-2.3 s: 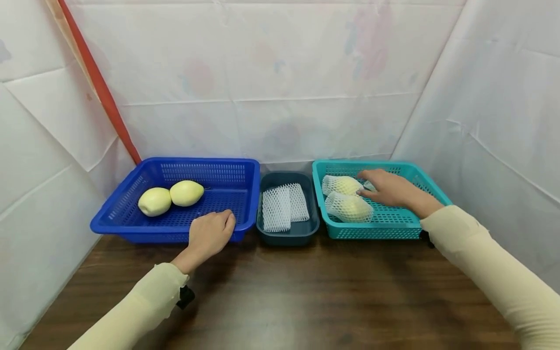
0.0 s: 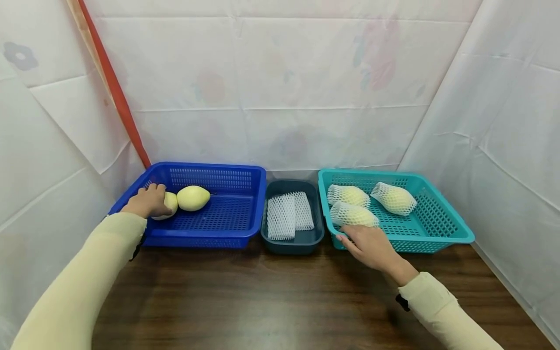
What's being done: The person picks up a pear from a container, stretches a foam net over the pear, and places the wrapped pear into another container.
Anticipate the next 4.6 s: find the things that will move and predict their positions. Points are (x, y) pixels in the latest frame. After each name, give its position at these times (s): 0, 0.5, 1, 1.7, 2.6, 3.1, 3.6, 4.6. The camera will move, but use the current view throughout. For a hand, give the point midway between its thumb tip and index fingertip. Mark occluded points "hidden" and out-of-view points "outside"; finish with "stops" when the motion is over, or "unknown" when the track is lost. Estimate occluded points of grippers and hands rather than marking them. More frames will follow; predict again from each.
yellow pear: (165, 204) (165, 204) (165, 204) (171, 191) (233, 196) (265, 208) (286, 221) (288, 254)
right hand: (331, 238) (331, 238) (331, 238) (331, 237) (331, 238) (325, 224) (284, 215) (283, 253)

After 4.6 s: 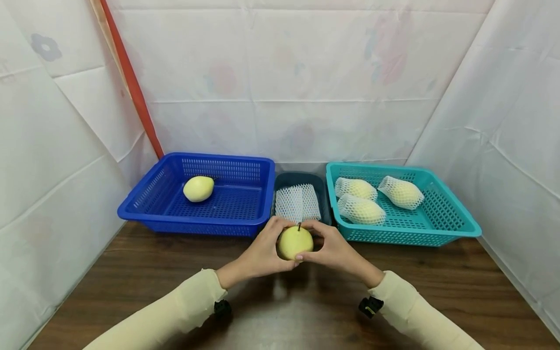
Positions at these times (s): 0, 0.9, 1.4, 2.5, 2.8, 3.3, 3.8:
yellow pear: (296, 243) (297, 258) stops
white foam net sleeve: (289, 204) (289, 204) (289, 204) (284, 206) (284, 198) (287, 184) (292, 183)
left hand: (291, 246) (289, 264) (289, 264) (289, 264) (289, 264) (289, 262) (289, 245)
right hand: (290, 242) (288, 258) (288, 219) (284, 217) (288, 203) (298, 181) (308, 177)

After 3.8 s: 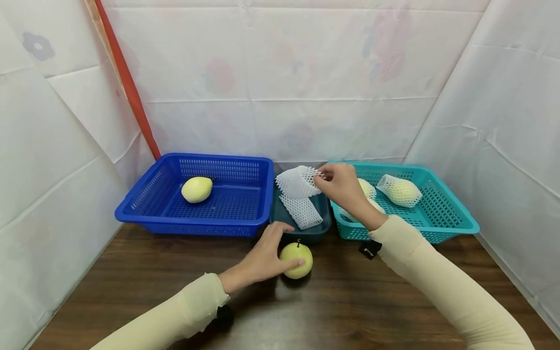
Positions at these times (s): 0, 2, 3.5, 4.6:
white foam net sleeve: (297, 182) (306, 223) (297, 245) (297, 253)
left hand: (290, 244) (288, 204) (277, 233) (276, 244)

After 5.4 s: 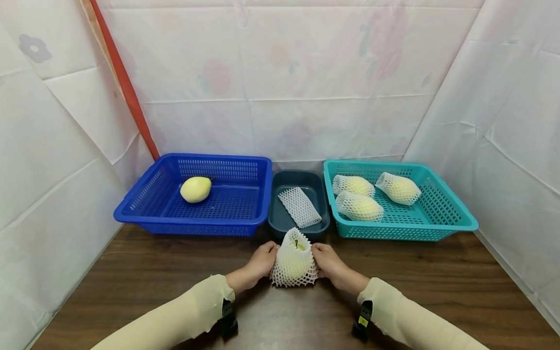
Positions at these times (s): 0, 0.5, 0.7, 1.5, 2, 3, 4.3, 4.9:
yellow pear: (295, 262) (293, 257) (293, 249) (296, 239) (298, 240) (357, 187) (406, 198) (399, 208)
white foam net sleeve: (294, 260) (293, 254) (293, 246) (295, 236) (296, 236) (356, 184) (402, 196) (395, 207)
left hand: (273, 252) (272, 244) (271, 238) (281, 227) (283, 228) (249, 209) (231, 218) (231, 219)
right hand: (299, 252) (298, 246) (297, 239) (303, 224) (288, 241) (348, 188) (400, 200) (394, 210)

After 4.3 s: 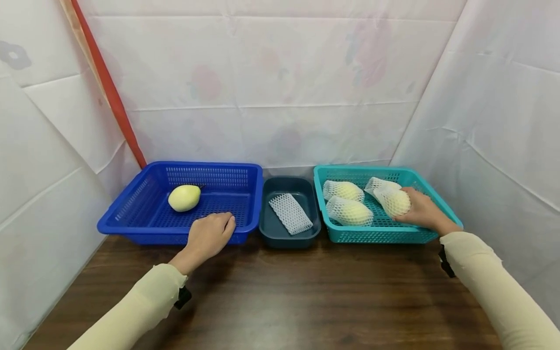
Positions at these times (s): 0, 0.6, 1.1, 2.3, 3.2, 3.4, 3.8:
yellow pear: (395, 201) (388, 212) (388, 212) (394, 215) stops
white foam net sleeve: (391, 199) (385, 211) (384, 211) (393, 214) stops
right hand: (389, 204) (384, 213) (383, 213) (335, 213) (327, 233) stops

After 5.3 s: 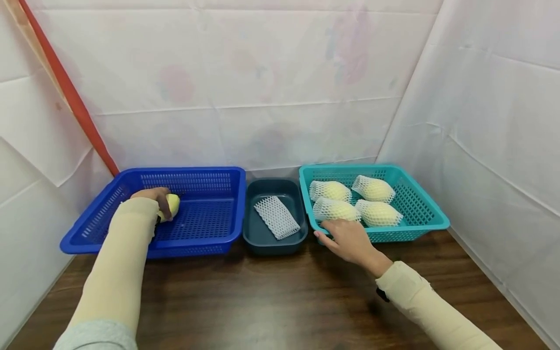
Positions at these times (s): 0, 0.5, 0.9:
yellow pear: (168, 206) (166, 202) (164, 180)
left hand: (161, 205) (160, 201) (162, 182)

